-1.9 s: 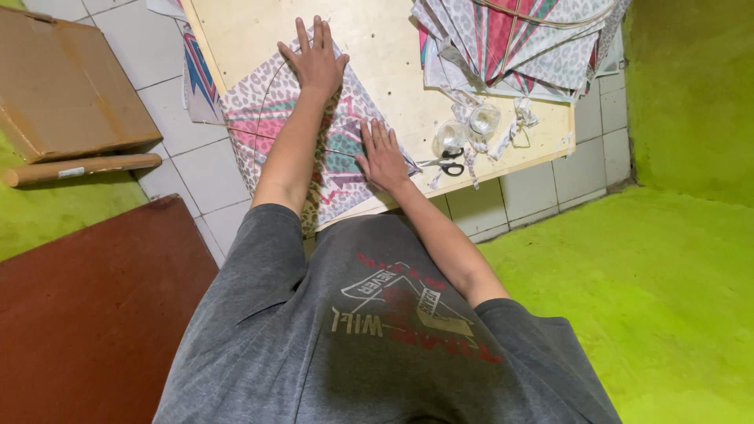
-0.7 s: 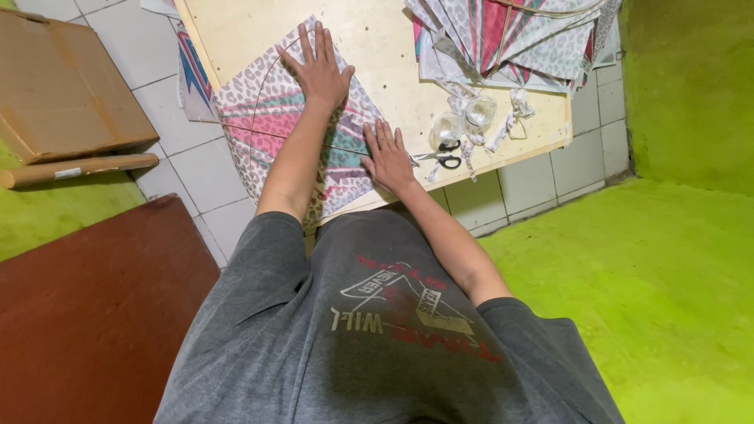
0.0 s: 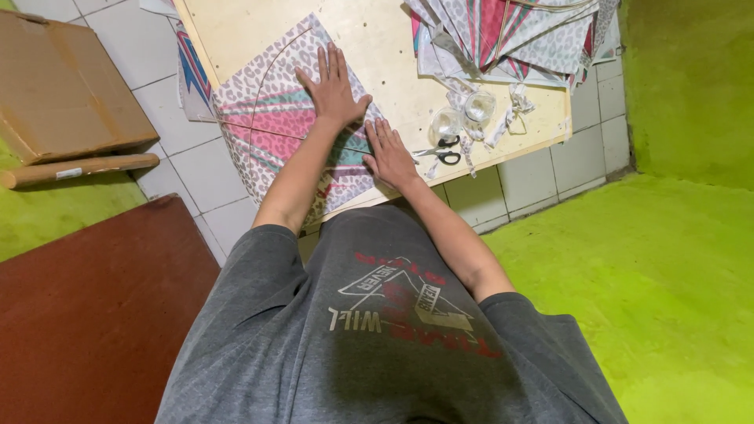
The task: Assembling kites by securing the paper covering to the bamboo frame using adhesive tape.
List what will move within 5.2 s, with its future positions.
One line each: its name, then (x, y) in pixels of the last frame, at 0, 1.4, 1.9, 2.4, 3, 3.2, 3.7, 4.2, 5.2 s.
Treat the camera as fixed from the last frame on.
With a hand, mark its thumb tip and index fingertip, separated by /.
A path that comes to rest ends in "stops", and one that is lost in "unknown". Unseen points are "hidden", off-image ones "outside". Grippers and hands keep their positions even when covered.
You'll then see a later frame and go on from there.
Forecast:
leopard-print paper kite with bamboo frame: (302, 124) (307, 129) (311, 131) (312, 132) (305, 132) (305, 134) (304, 132) (303, 135) (307, 142)
left hand: (373, 95)/(339, 50) (387, 120)/(357, 65) (386, 111)/(356, 65) (391, 116)/(369, 69) (401, 172)/(409, 153) (401, 172)/(408, 153) (403, 169)/(410, 157) (404, 165)/(409, 160) (408, 165)/(406, 166)
right hand: (362, 156)/(368, 125) (388, 166)/(396, 135) (400, 167)/(409, 137) (421, 172)/(428, 141) (417, 167)/(427, 139) (416, 166)/(427, 139) (419, 165)/(430, 138) (414, 170)/(418, 142) (420, 166)/(423, 140)

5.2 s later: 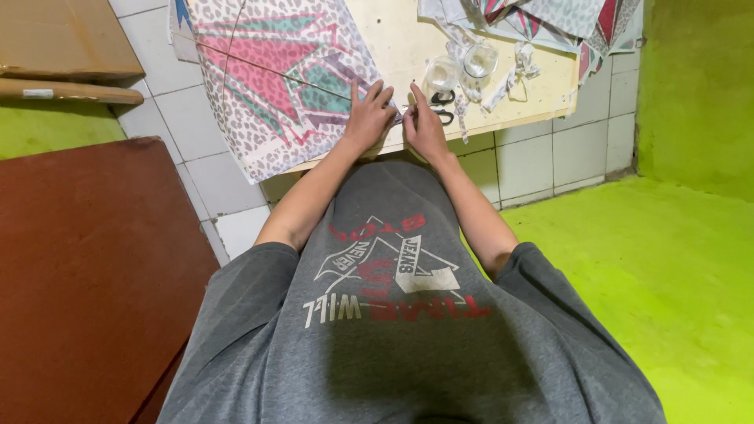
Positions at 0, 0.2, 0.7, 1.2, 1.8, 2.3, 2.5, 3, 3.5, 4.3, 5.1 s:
right hand: (403, 113)/(409, 83) (400, 118)/(406, 85) (402, 114)/(409, 84) (402, 117)/(413, 82) (404, 117)/(409, 84) (402, 120)/(404, 89) (403, 121)/(405, 92) (404, 119)/(410, 88) (406, 115)/(413, 86) (404, 124)/(406, 101) (410, 127)/(411, 97)

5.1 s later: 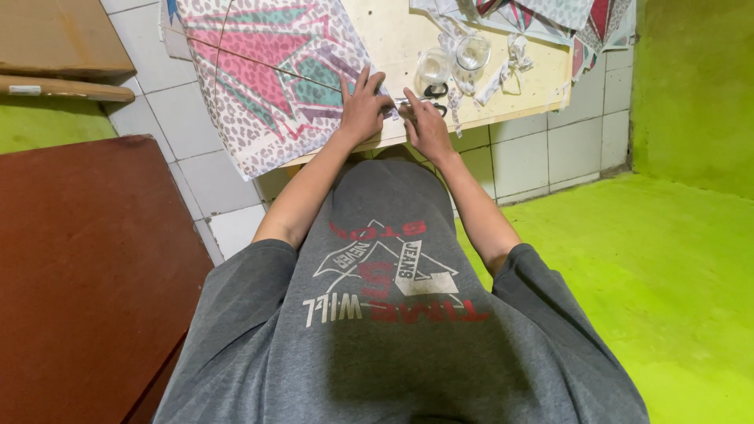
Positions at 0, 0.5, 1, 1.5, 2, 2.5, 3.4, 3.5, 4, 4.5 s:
clear plastic glue cup: (434, 66) (434, 66) (434, 66) (436, 71) (389, 61) (319, 87) (353, 88) (354, 89) (340, 89) (295, 68)
small patterned paper scrap: hidden (404, 113) (409, 119) (413, 125) stops
left hand: (381, 110)/(391, 109) (386, 114)/(392, 106) (396, 115)/(393, 106) (394, 109)/(390, 107) (348, 52)/(360, 27) (208, 34)/(309, 85) outside/(331, 6) outside outside/(299, 89) outside/(274, 53)
right hand: (405, 121)/(404, 89) (407, 111)/(413, 88) (467, 96)/(430, 82) (438, 84)/(456, 44) (364, 87)/(409, 11) (277, 183)/(307, 95) (329, 188)/(343, 86) (324, 178)/(343, 83) (304, 148)/(333, 102) (262, 123)/(273, 82)

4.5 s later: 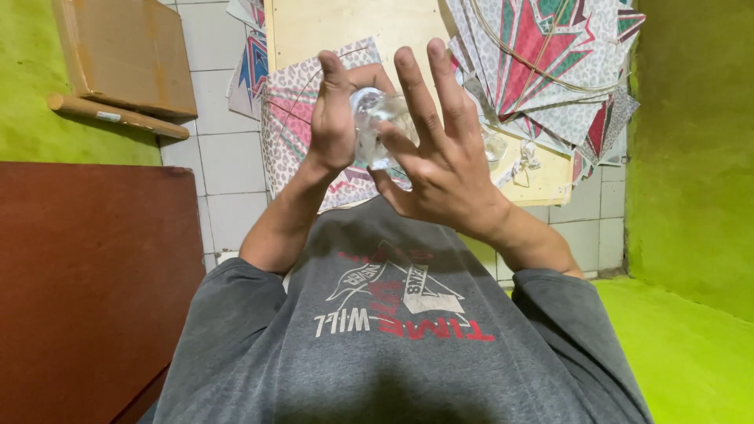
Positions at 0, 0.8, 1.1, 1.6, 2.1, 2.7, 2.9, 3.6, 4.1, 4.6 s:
clear plastic glue cup: (384, 127) (389, 129) (392, 126) (358, 86) (381, 110) (405, 157) (463, 118) (446, 137) stops
left hand: (325, 61)/(391, 114) (308, 124)/(385, 79) (339, 143)/(372, 72) (260, 39)/(330, 26) (322, 55)/(381, 73) (382, 90)/(424, 130) (393, 129)/(399, 129) (405, 183)/(417, 172) (417, 177)/(419, 175) (427, 172)/(421, 173)
right hand: (371, 156)/(386, 131) (360, 179)/(401, 54) (399, 190)/(373, 109) (418, 175)/(397, 109) (401, 157)/(417, 107) (376, 172)/(455, 111) (435, 127)/(492, 83) (430, 147)/(463, 105) (444, 177)/(461, 158) (435, 206)/(437, 192)

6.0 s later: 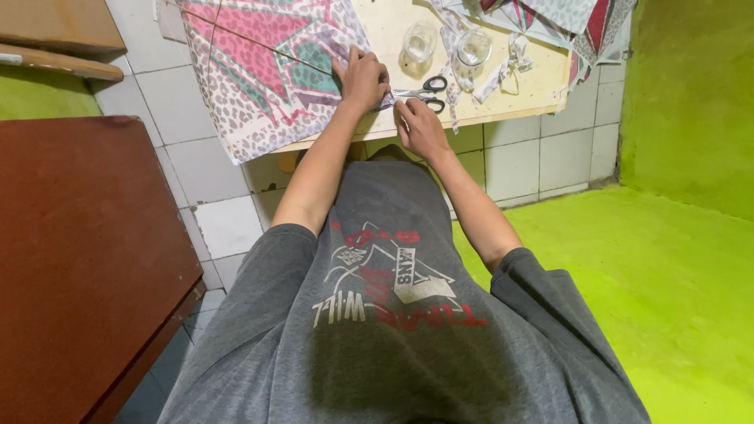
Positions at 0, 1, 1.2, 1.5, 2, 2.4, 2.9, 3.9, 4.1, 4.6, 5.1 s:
left hand: (390, 85)/(385, 86) (376, 85)/(387, 86) (379, 100)/(392, 94) (382, 107)/(391, 104) (382, 107)/(393, 99) (381, 106)/(392, 97) (384, 107)/(392, 104) (375, 99)/(387, 89) (336, 89)/(346, 69) (185, 107)/(193, 116) (174, 62)/(178, 68)
right hand: (401, 120)/(395, 105) (403, 113)/(408, 87) (398, 116)/(404, 86) (398, 121)/(403, 89) (394, 118)/(403, 84) (393, 120)/(397, 92) (394, 125)/(398, 94) (394, 124)/(400, 92) (395, 125)/(397, 94) (400, 126)/(393, 95) (381, 115)/(378, 79)

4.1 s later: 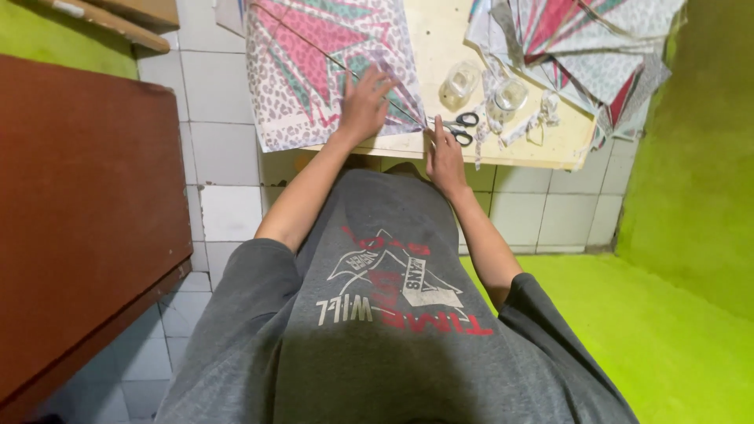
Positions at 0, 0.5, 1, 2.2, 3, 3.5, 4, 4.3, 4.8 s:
leopard-print paper kite with bamboo frame: (335, 57) (328, 56) (322, 51) (337, 42) (353, 24) (349, 30) (345, 28) (340, 22) (343, 17)
left hand: (382, 100)/(396, 84) (233, 86)/(236, 97) (237, 43)/(237, 49) (266, 28)/(257, 15) (281, 3)/outside (298, 40)/(297, 17) (296, 31)/outside (315, 23)/outside (336, 15)/outside
right hand: (428, 145)/(438, 117) (431, 148)/(432, 117) (416, 133)/(422, 100) (380, 86)/(381, 44) (390, 84)/(401, 48) (379, 98)/(375, 61) (368, 82)/(366, 47) (364, 76)/(363, 41) outside

